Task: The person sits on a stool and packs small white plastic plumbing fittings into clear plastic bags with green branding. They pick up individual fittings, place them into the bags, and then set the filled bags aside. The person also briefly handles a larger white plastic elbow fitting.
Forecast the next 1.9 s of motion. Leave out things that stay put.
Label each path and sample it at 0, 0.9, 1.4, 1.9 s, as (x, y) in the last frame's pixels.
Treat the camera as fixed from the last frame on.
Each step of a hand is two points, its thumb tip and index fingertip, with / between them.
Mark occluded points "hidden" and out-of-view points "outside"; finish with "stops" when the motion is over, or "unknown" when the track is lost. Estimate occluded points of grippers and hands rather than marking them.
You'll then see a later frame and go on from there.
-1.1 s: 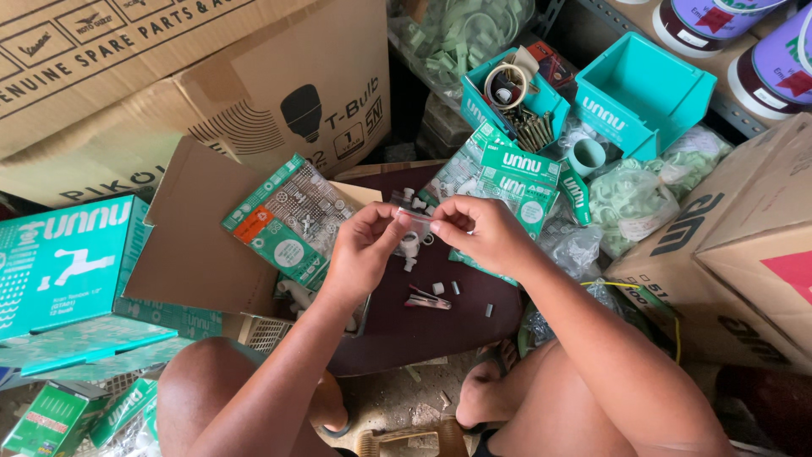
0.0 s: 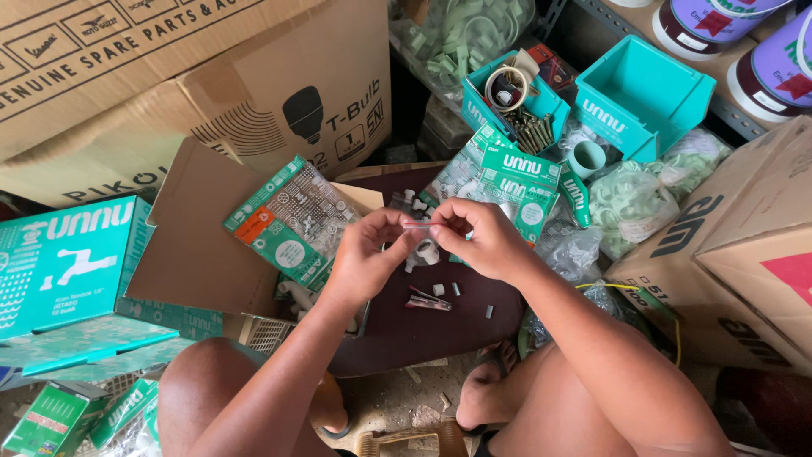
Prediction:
small clear zip bag with red seal: (417, 230) (422, 240) (424, 245) (430, 241)
left hand: (424, 233)/(419, 224) (418, 244)/(418, 240) stops

